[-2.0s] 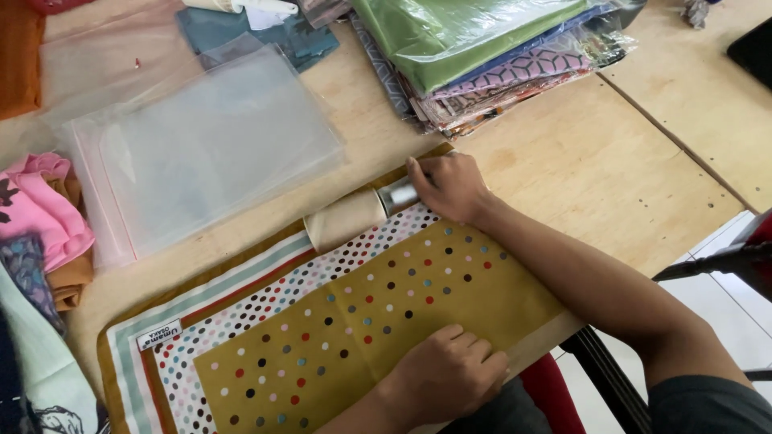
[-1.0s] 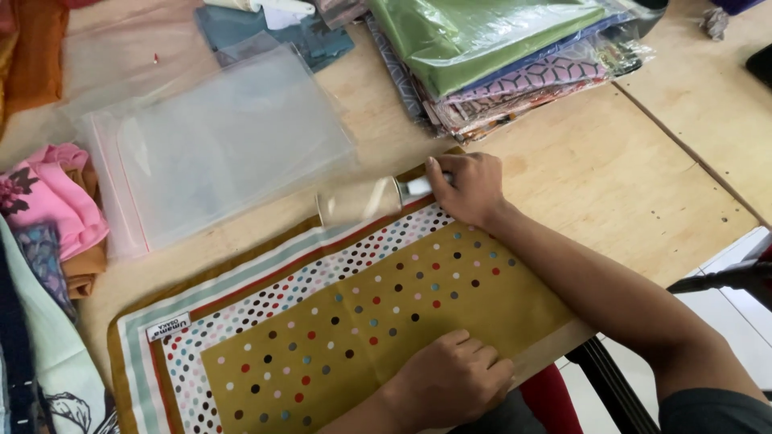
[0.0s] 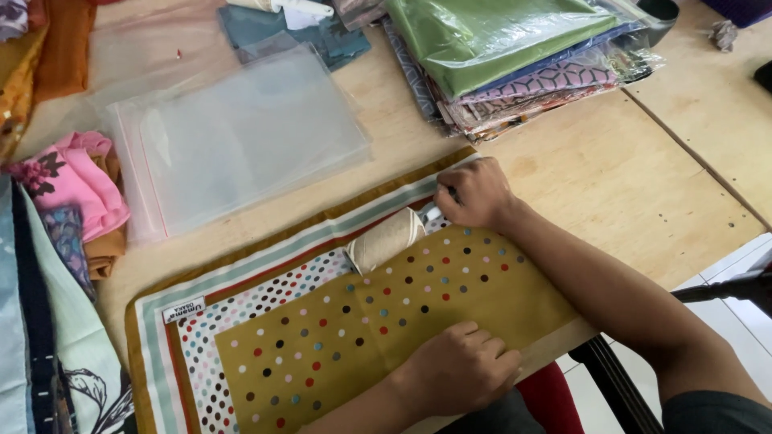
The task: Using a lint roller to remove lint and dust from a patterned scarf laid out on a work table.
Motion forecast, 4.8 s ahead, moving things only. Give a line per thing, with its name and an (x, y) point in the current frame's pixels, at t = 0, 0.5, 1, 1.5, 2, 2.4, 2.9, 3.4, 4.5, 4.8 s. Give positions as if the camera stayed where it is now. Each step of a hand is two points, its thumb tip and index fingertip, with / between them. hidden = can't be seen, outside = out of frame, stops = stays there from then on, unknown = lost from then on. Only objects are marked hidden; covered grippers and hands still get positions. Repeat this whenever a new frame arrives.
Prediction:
lint roller with white handle: (391, 239) (383, 208) (402, 255) (382, 203) (394, 251) (383, 219) (389, 233) (385, 216) (397, 248) (398, 250)
right hand: (444, 186)/(459, 202) (439, 173)/(441, 199) (439, 184)/(446, 207) (442, 168)/(446, 198) (436, 180)/(437, 204) (437, 170)/(442, 201) (440, 172)/(455, 202) (439, 167)/(453, 201) (437, 178)/(439, 203) (440, 176)/(442, 198)

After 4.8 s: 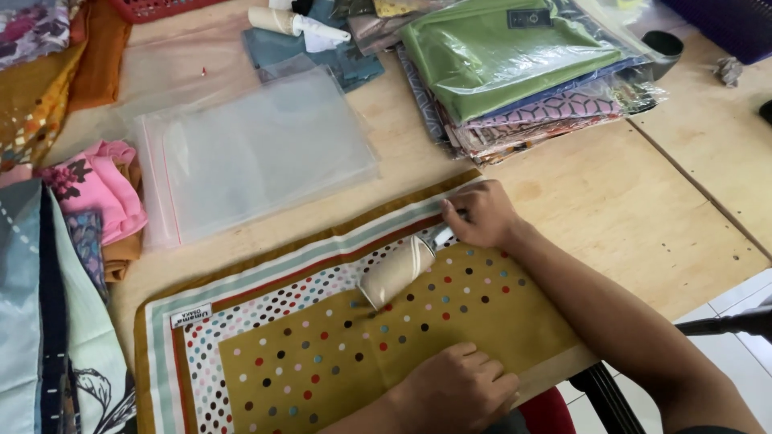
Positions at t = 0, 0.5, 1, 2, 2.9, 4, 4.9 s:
lint roller with white handle: (402, 268) (389, 232) (388, 240) (390, 244) (390, 244) (386, 220) (400, 259)
right hand: (445, 198)/(447, 219) (445, 190)/(459, 219) (446, 192)/(461, 222) (446, 191)/(462, 221) (444, 193)/(463, 221) (447, 185)/(448, 213) (448, 194)/(460, 224)

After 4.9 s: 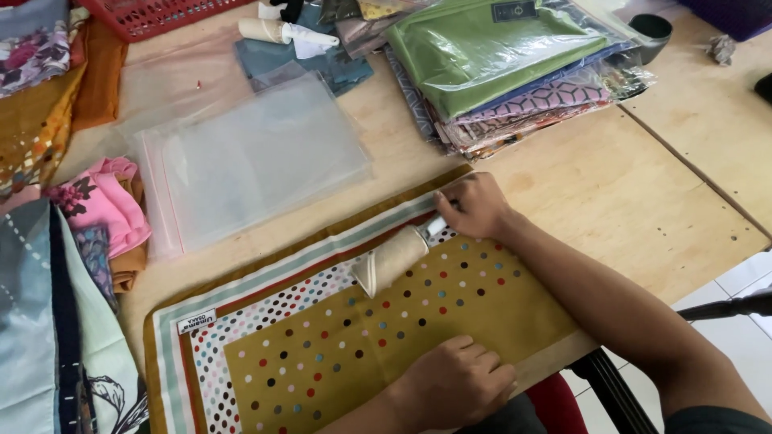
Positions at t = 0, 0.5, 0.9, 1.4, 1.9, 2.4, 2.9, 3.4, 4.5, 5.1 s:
lint roller with white handle: (396, 257) (384, 219) (383, 214) (380, 222) (395, 267) (378, 212) (394, 261) (380, 222) (385, 229) (383, 220)
right hand: (439, 191)/(453, 219) (441, 179)/(455, 210) (441, 178)/(442, 203) (438, 185)/(440, 213) (434, 196)/(448, 223) (439, 180)/(441, 207) (433, 193)/(435, 217) (437, 184)/(438, 209) stops

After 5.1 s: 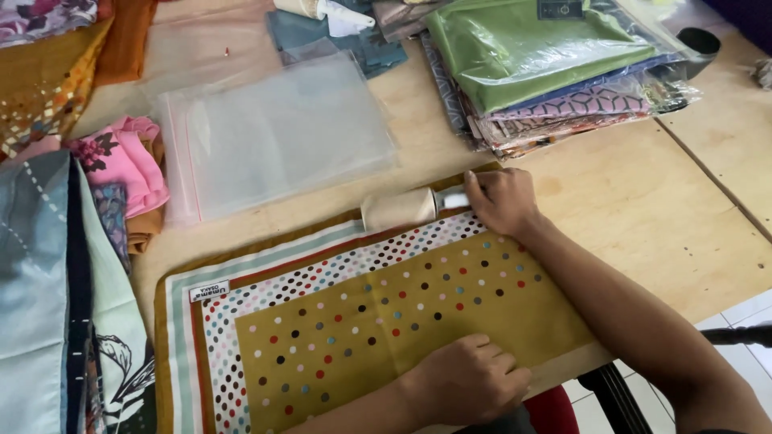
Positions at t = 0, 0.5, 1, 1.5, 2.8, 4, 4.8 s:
lint roller with white handle: (407, 209) (413, 228) (417, 237) (408, 204) (411, 215) (450, 222) (423, 239)
right hand: (468, 174)/(465, 199) (468, 181)/(465, 205) (465, 183)/(472, 207) (470, 175)/(482, 207) (468, 175)/(480, 207) (477, 183)/(496, 211) (469, 181)/(482, 208)

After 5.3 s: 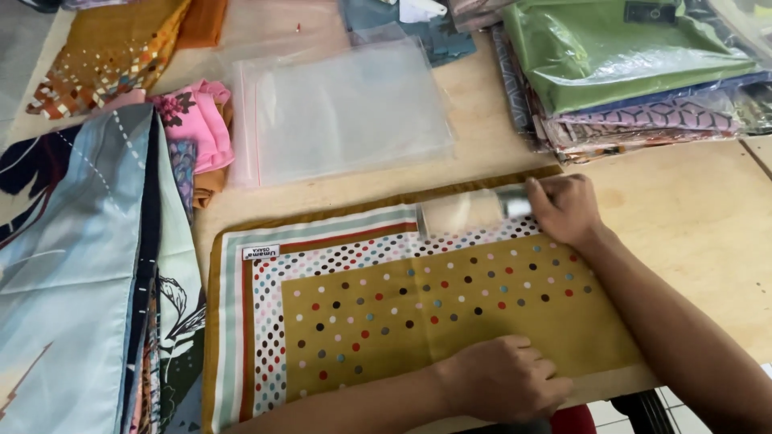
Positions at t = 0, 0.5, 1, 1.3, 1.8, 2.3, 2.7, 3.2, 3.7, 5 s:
lint roller with white handle: (467, 212) (468, 233) (466, 189) (464, 203) (465, 209) (470, 227) (465, 209) (463, 192) (466, 222) (463, 210)

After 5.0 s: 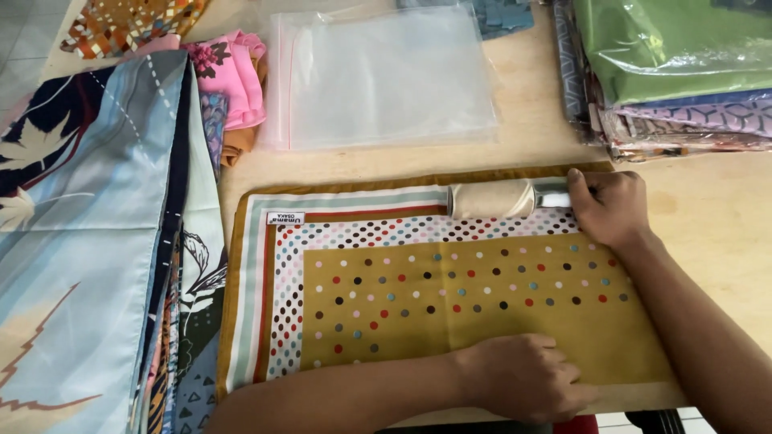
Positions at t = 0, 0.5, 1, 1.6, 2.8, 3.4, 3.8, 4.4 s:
lint roller with white handle: (499, 199) (504, 217) (504, 220) (509, 195) (495, 255) (500, 245) (502, 243) (489, 194)
right hand: (576, 171)/(593, 212) (577, 174)/(588, 215) (576, 174)/(585, 213) (582, 169)/(582, 205) (557, 190)/(569, 222) (566, 187)/(584, 222) (567, 183)/(584, 223) (569, 176)/(580, 216)

